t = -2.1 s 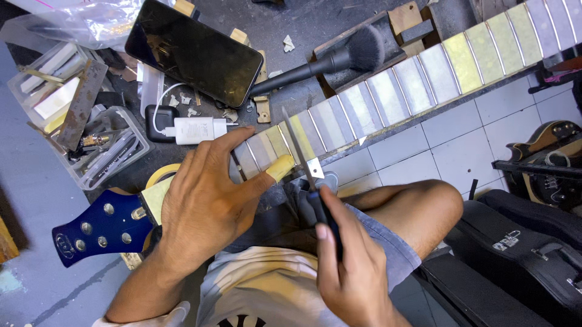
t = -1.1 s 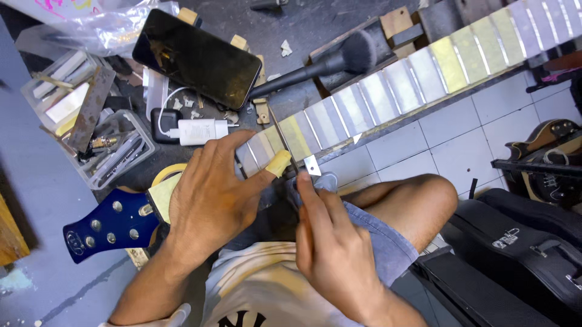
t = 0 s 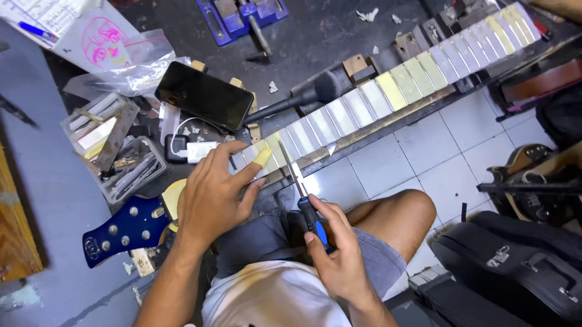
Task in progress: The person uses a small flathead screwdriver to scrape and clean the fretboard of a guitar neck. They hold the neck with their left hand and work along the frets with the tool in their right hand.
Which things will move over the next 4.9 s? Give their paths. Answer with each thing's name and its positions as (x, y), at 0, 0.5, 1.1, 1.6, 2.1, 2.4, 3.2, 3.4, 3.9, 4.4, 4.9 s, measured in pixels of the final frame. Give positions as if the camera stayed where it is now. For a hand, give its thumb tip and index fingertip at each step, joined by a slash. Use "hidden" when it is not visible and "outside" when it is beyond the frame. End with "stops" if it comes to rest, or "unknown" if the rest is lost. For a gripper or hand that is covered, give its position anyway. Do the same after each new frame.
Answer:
thin metal file with black and blue handle: (303, 196) (294, 188) (305, 161) (299, 172) (311, 195) (303, 195) (303, 199) (292, 184) (291, 181) (299, 186) (303, 204)
left hand: (257, 176)/(255, 168) (260, 177)/(254, 167) (259, 167)/(246, 170) (255, 163)/(248, 166) (263, 177)/(265, 174) (259, 175)/(263, 175) (259, 174)/(263, 176) (260, 173)/(266, 171) (254, 178)/(268, 172) (252, 177)/(268, 166) (261, 179)/(272, 167)
right hand: (309, 230)/(309, 198) (297, 225)/(302, 188) (304, 193)/(316, 161) (303, 204)/(320, 177) (320, 228)/(328, 195) (310, 229)/(312, 194) (309, 231)/(306, 200) (300, 215)/(296, 182) (300, 216)/(297, 180) (305, 222)/(305, 189) (314, 228)/(313, 197)

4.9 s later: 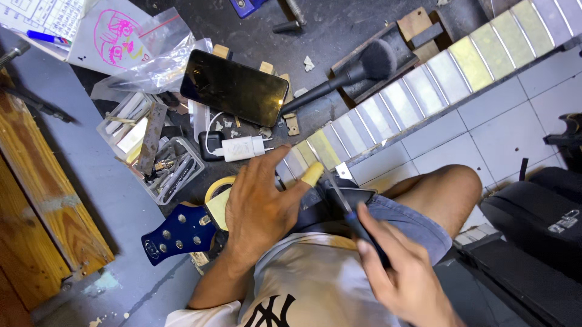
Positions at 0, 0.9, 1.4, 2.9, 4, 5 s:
thin metal file with black and blue handle: (349, 212) (360, 224) (356, 226) (358, 227) (333, 187) (335, 183)
left hand: (300, 183)/(312, 173) (304, 180)/(315, 177) (298, 178)/(316, 173) (299, 177)/(300, 182) (292, 176)/(316, 178) (295, 178)/(304, 181)
right hand: (363, 240)/(360, 204) (369, 258)/(369, 217) (366, 259)/(366, 219) (370, 257)/(367, 219) (347, 225)/(346, 195) (349, 226)/(345, 191)

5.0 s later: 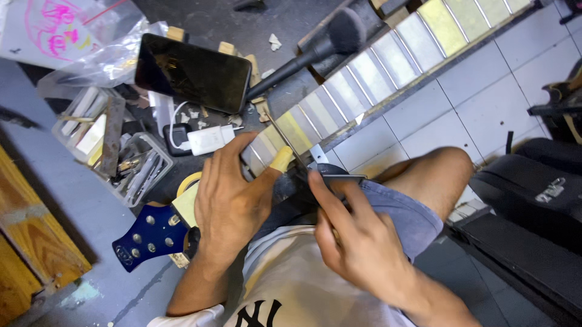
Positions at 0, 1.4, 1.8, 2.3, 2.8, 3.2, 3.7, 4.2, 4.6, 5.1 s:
thin metal file with black and blue handle: (308, 171) (300, 164) (324, 196) (320, 197) (314, 184) (331, 213) (325, 202) (316, 182) (332, 211) (330, 207)
left hand: (265, 169)/(275, 172) (270, 175)/(272, 170) (278, 174)/(278, 173) (276, 172)/(276, 171) (279, 170)/(271, 158) (263, 174)/(287, 163) (260, 177)/(288, 161) (259, 176)/(289, 161) (261, 176)/(280, 165) (259, 183)/(283, 169)
right hand: (327, 216)/(319, 178) (318, 209)/(310, 165) (340, 228)/(335, 190) (334, 229)/(333, 189) (330, 221)/(327, 182) (345, 245)/(342, 213) (338, 234)/(336, 198) (335, 224)/(325, 188) (346, 242)/(342, 209) (345, 240)/(338, 206)

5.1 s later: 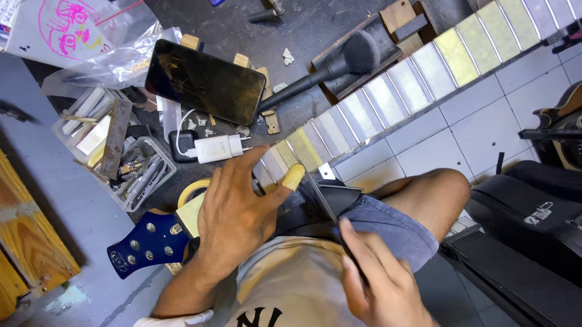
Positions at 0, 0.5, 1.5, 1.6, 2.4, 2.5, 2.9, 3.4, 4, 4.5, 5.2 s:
thin metal file with black and blue handle: (335, 223) (332, 216) (332, 219) (339, 227) (307, 181) (313, 187) (314, 185) (310, 177) (336, 217) (337, 215) (317, 185)
left hand: (264, 193)/(289, 182) (271, 189)/(291, 182) (271, 189)/(293, 183) (266, 187)/(296, 177) (274, 184)/(289, 178) (270, 187)/(291, 176) (277, 185)/(298, 172) (273, 186)/(286, 177) (270, 188)/(295, 172) (265, 186)/(302, 176) (270, 190)/(289, 183)
right hand: (348, 256)/(343, 222) (348, 246)/(345, 208) (342, 256)/(339, 229) (346, 259)/(342, 230) (316, 229)/(305, 190) (322, 237)/(313, 200) (324, 233)/(325, 196) (329, 236)/(319, 189) (340, 258)/(337, 220) (344, 260)/(338, 218) (332, 240)/(323, 196)

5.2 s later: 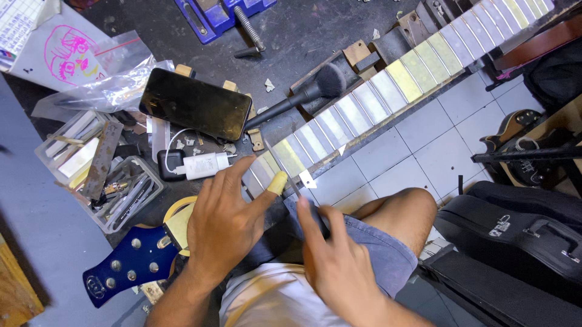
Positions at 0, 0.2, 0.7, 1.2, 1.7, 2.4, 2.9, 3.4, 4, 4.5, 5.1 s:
thin metal file with black and blue handle: (300, 196) (319, 224) (319, 215) (313, 224) (319, 227) stops
right hand: (317, 248)/(306, 206) (325, 270)/(318, 225) (326, 263)/(320, 219) (325, 259)/(319, 231) (330, 259)/(326, 232) (332, 268)/(326, 235) (325, 258)/(326, 235) (326, 261)/(325, 236) stops

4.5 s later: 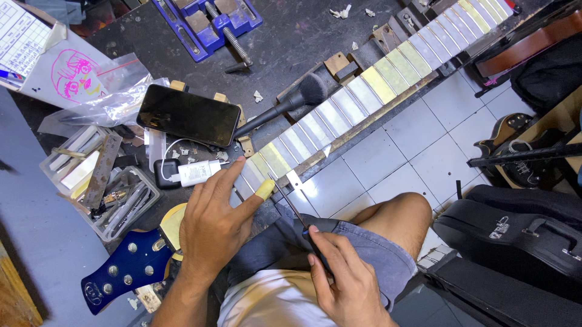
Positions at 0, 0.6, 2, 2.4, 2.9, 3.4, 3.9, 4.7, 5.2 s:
thin metal file with black and blue handle: (306, 227) (308, 226) (279, 182) (298, 209) (288, 191) (290, 196) (298, 209) (304, 216) (304, 215)
left hand: (250, 198)/(262, 192) (253, 199)/(260, 198) (267, 195)/(262, 196) (259, 191)/(268, 189) (257, 192)/(268, 187) (255, 189)/(266, 186) (249, 189)/(266, 182) (252, 195)/(265, 182) (249, 191)/(265, 185)
right hand: (314, 257)/(313, 231) (318, 258)/(311, 231) (293, 229)/(292, 191) (312, 242)/(306, 213) (303, 233)/(298, 197) (302, 235)/(297, 199) (308, 243)/(301, 209) (311, 246)/(306, 215) (315, 248)/(309, 218)

